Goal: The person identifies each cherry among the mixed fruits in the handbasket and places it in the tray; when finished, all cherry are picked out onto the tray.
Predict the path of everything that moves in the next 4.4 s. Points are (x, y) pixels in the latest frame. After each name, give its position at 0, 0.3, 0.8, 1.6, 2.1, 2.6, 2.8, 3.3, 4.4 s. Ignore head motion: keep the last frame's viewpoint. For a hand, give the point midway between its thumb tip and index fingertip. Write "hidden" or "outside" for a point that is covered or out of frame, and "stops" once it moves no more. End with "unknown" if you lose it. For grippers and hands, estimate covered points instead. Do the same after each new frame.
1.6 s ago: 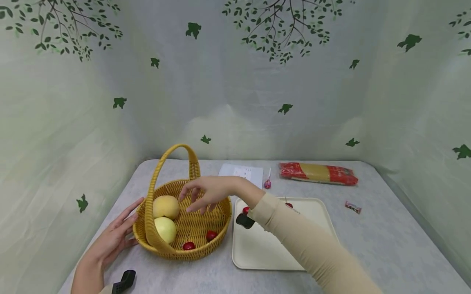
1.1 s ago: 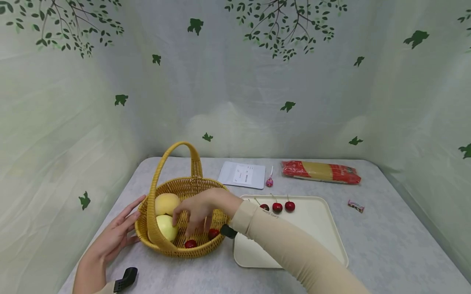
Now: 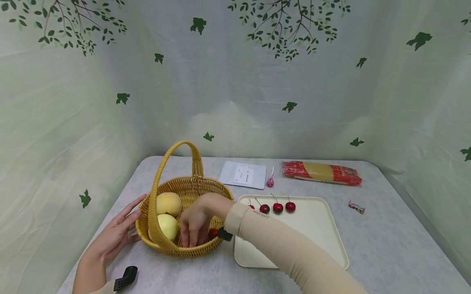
red cherry: hidden hidden hidden (205, 203) (238, 188) (264, 186) (277, 189) (305, 201) (306, 209)
right hand: (184, 247) (183, 245) (186, 233) (199, 209) (230, 191) (256, 190) (269, 193) (294, 205) (296, 210)

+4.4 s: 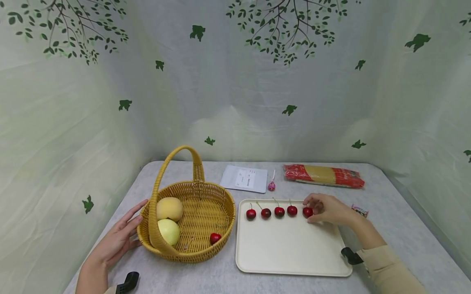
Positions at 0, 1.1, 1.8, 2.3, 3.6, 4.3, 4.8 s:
red cherry: (215, 238) (215, 238) (215, 238) (215, 238) hidden hidden (212, 202)
right hand: (298, 214) (235, 193) (194, 217) (197, 239) (195, 231) (199, 221) (204, 208)

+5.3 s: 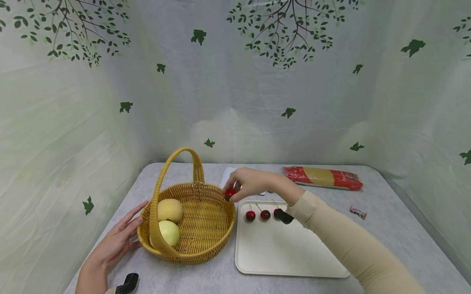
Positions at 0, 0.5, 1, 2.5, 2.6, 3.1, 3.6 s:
red cherry: (230, 194) (249, 191) (274, 191) (322, 212) stops
right hand: (221, 198) (240, 195) (266, 194) (311, 215) stops

